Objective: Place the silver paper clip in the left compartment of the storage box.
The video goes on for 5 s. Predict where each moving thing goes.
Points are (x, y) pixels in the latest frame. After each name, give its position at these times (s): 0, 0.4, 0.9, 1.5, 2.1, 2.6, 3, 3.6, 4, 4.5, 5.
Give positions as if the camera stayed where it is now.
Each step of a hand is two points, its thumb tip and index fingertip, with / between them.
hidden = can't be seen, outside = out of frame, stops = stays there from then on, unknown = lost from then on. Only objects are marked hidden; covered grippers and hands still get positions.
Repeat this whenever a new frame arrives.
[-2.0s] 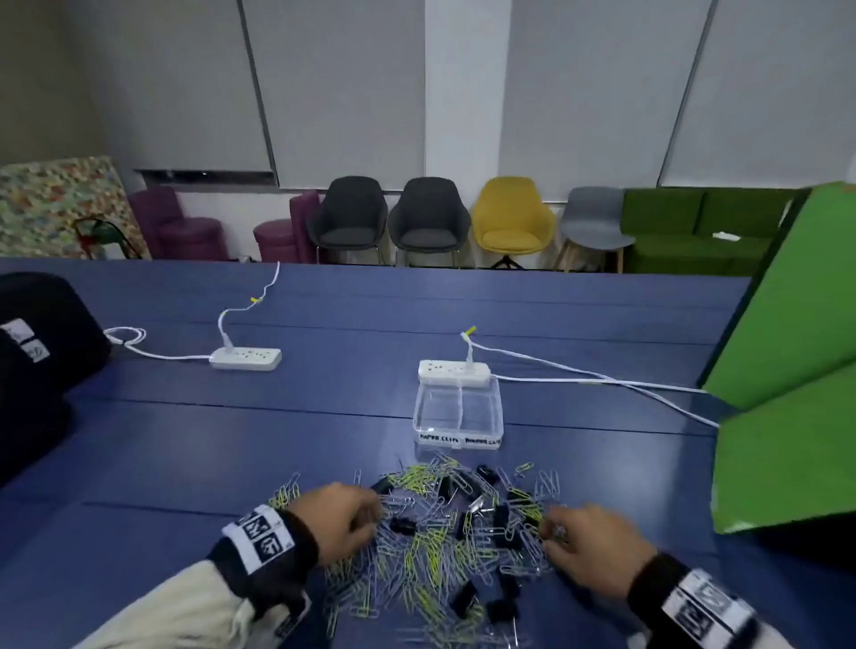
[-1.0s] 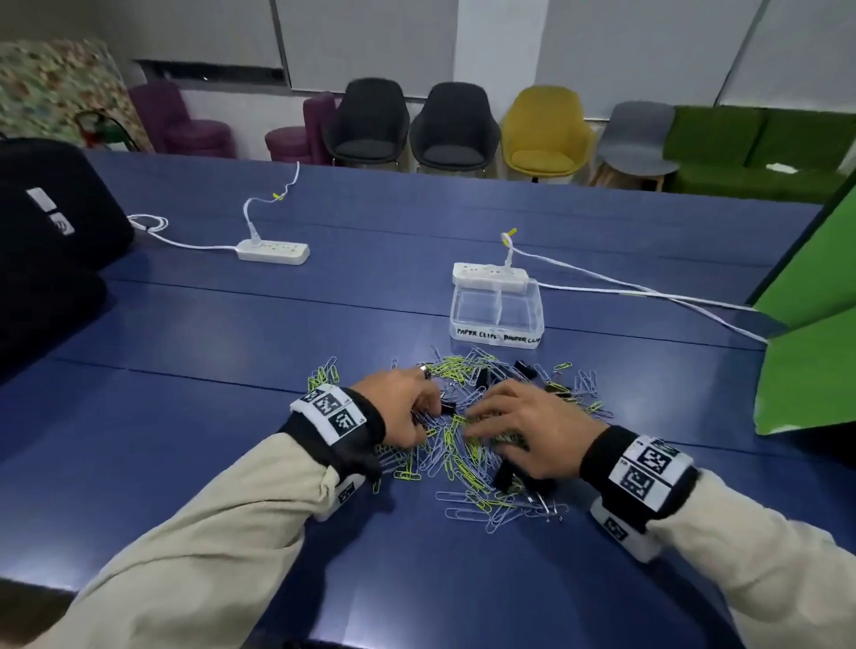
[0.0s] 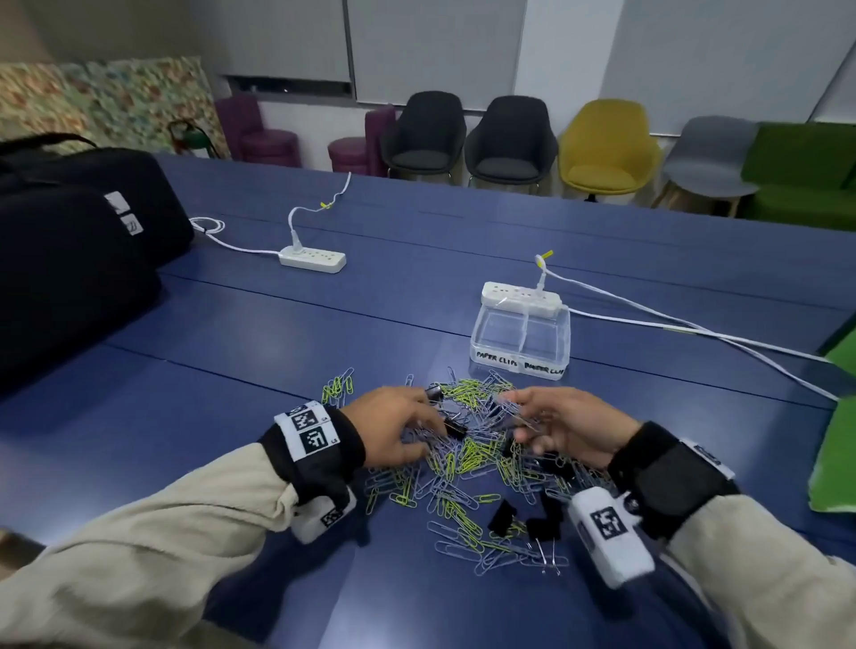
bunch of silver paper clips: (515, 418) (519, 428) (507, 429) (505, 398) hidden hidden hidden hidden hidden (530, 289) hidden
left hand: (429, 446)/(444, 434) (347, 379)/(341, 361) (359, 412)/(359, 392) (361, 360)/(371, 366) (366, 366)/(358, 390) (398, 453)/(372, 408) (402, 415)/(387, 411) (479, 304)/(461, 309) (508, 312)/(489, 313) (502, 324)/(500, 321) (455, 304)/(467, 304)
right hand: (519, 409)/(500, 401) (483, 380)/(521, 410) (474, 372)/(500, 405) (450, 366)/(478, 372) (414, 393)/(465, 402) (416, 439)/(432, 415) (440, 393)/(448, 400) (507, 317)/(517, 311) (544, 250)/(534, 269) (560, 247)/(522, 271) (552, 240)/(517, 272)

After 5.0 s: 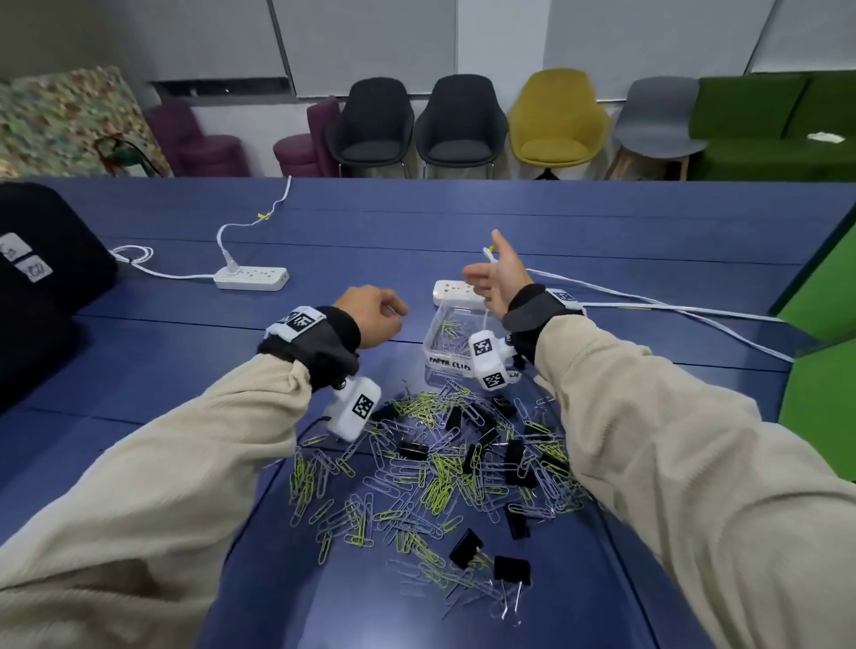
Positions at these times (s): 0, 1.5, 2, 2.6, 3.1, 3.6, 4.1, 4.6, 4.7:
small black binder clip: hidden (325, 385) hidden hidden (303, 386) stops
black binder clip: (330, 429) (330, 429) (339, 421) (322, 405) hidden hidden hidden hidden hidden
bunch of silver and yellow paper clips: hidden hidden (426, 379) (432, 374) (445, 405) hidden hidden hidden (438, 437)
left hand: (395, 316)/(409, 314) (337, 374)/(328, 369) (358, 435)/(350, 415) (319, 385)/(304, 382) (395, 448)/(412, 408) (402, 438)/(423, 405) (382, 465)/(410, 419) (391, 455)/(392, 439) (389, 457)/(390, 444)
right hand: (492, 234)/(461, 270) (438, 403)/(442, 409) (431, 393)/(431, 394) (424, 374)/(434, 366) (436, 382)/(435, 383) (436, 361)/(450, 404) (432, 470)/(450, 445) (444, 452)/(455, 450) (442, 445)/(459, 447)

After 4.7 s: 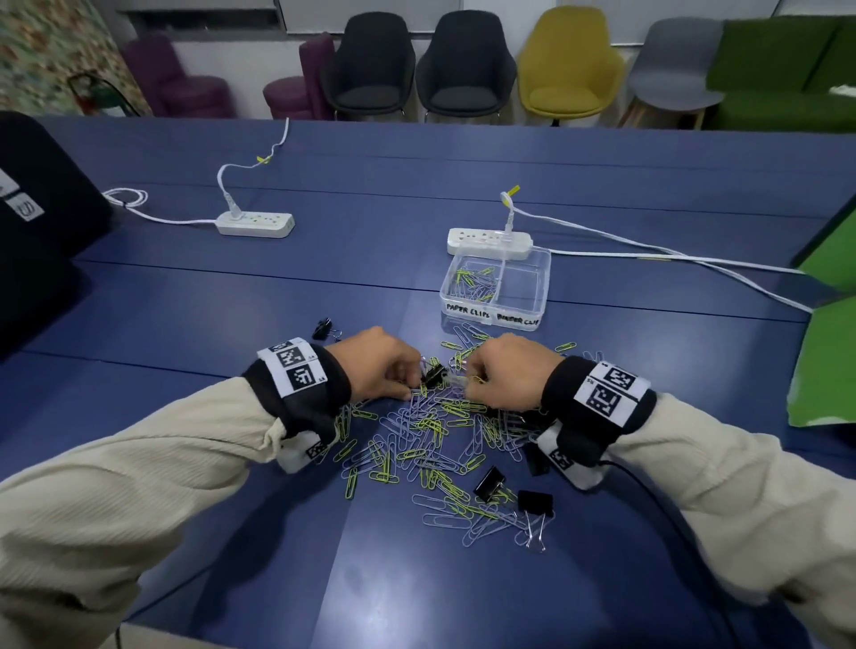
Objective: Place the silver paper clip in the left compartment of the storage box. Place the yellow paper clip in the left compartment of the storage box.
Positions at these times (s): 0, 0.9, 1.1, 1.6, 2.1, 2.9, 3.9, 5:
black binder clip: (433, 376) (433, 376) (433, 376) (433, 376) (433, 376) (411, 308) hidden (420, 316)
bunch of silver and yellow paper clips: (457, 381) (494, 280) (498, 244) (476, 283) (476, 283) hidden hidden hidden
bunch of yellow and silver paper clips: hidden (384, 286) (420, 243) (470, 269) (474, 278) hidden hidden hidden
small black binder clip: hidden hidden hidden hidden hidden (476, 368) (530, 350) (562, 320)
left hand: (411, 399)/(412, 386) (397, 265)/(392, 280) (426, 225)/(428, 238) (477, 242)/(489, 248) (436, 256)/(455, 256) (420, 320)/(413, 302) (452, 289)/(454, 289) (513, 394)/(512, 369)
right hand: (465, 387)/(482, 390) (494, 262)/(482, 270) (504, 224)/(493, 226) (523, 208)/(488, 222) (505, 243)/(503, 249) (483, 358)/(491, 354) (537, 342)/(538, 349) (565, 318)/(570, 320)

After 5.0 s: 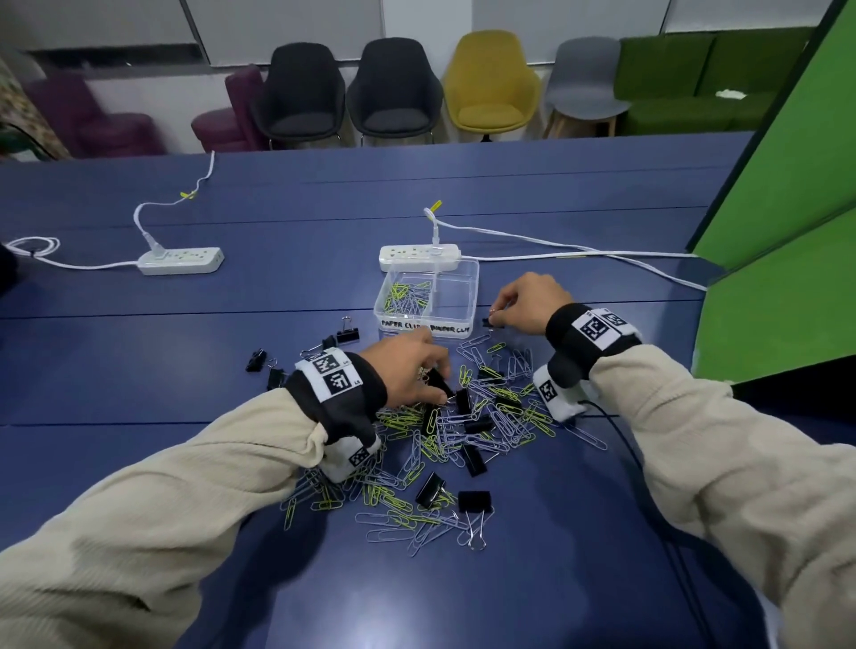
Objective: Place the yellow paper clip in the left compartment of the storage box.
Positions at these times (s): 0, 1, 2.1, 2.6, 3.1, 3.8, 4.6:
small black binder clip: (488, 322) hidden (508, 326) stops
black binder clip: (437, 381) (353, 322) (340, 331) stops
small bunch of paper clips: hidden hidden hidden hidden (378, 385) (420, 282) (413, 302)
small bunch of paper clips: hidden hidden hidden hidden (353, 402) (334, 342) (403, 292)
left hand: (448, 399)/(446, 375) (343, 311)/(329, 303) (355, 434)/(356, 393) (372, 404)/(358, 383) (362, 414)/(355, 394) (343, 357)/(338, 350) (413, 280)/(400, 276)
right hand: (492, 321)/(496, 322) (449, 353)/(446, 345) (398, 399)/(400, 378) (392, 399)/(366, 368) (386, 384)/(383, 378) (412, 275)/(414, 266) (442, 274)/(432, 273)

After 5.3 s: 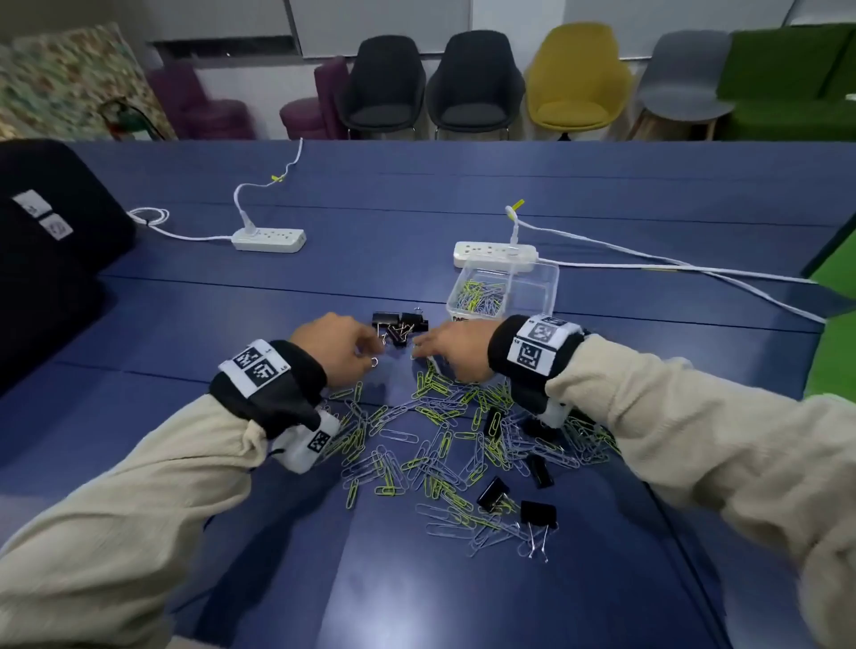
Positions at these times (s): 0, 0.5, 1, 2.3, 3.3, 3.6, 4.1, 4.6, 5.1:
cluster of yellow and silver paper clips: hidden hidden (385, 408) (473, 291) (470, 304) hidden hidden hidden hidden
cluster of yellow and silver paper clips: hidden (431, 388) (420, 407) (494, 293) (476, 305) hidden hidden hidden hidden
handful of yellow and silver paper clips: hidden hidden hidden hidden hidden hidden (303, 394) (330, 407) (356, 420)
handful of silver and yellow paper clips: hidden hidden hidden hidden hidden (389, 403) (410, 375) (431, 346) hidden
left hand: (369, 360)/(380, 355) (373, 455)/(365, 388) (378, 411)/(380, 403) (471, 282)/(472, 282) (285, 412)/(276, 402) (291, 410)/(278, 410) (301, 395)/(303, 384) (347, 412)/(318, 413) (353, 428)/(347, 408)
right hand: (459, 359)/(419, 356) (430, 419)/(413, 376) (431, 394)/(419, 394) (501, 273)/(496, 271) (406, 399)/(388, 388) (387, 414)/(379, 400) (390, 399)/(391, 401) (419, 331)/(406, 340) (395, 379)/(434, 363)

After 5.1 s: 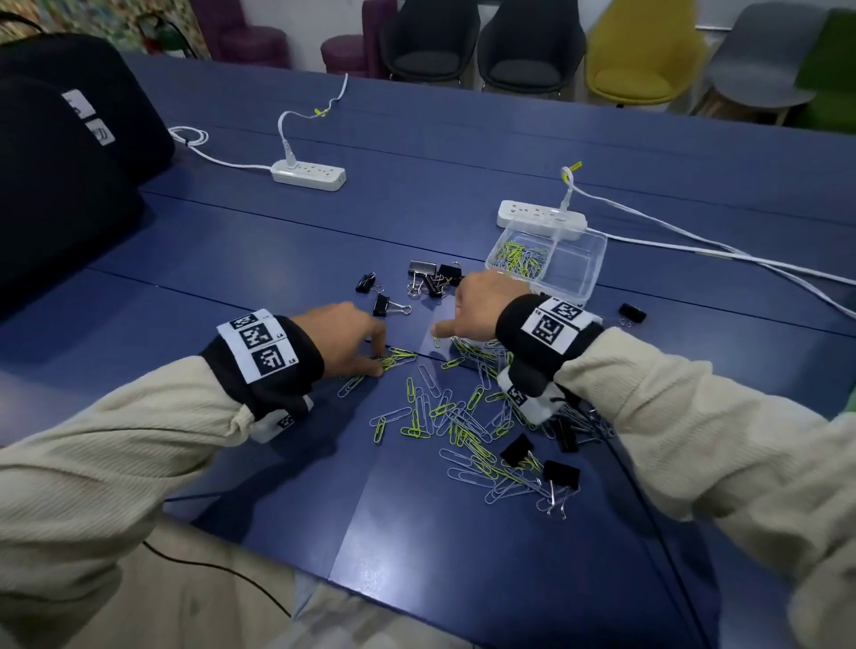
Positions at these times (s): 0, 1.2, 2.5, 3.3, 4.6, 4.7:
handful of yellow and silver paper clips: (387, 361) (362, 277) hidden hidden (521, 254) (519, 255)
handful of silver and yellow paper clips: hidden (498, 279) hidden (532, 293) (557, 235) (527, 256)
left hand: (384, 369)/(379, 349) (370, 265)/(368, 272) (455, 429)/(439, 381) (479, 433)/(463, 403) (522, 224)/(509, 244) (528, 217)/(525, 238)
right hand: (431, 327)/(472, 316) (501, 274)/(477, 270) (469, 369)/(519, 356) (526, 284)/(541, 291) (558, 177)/(541, 219) (563, 163)/(540, 218)

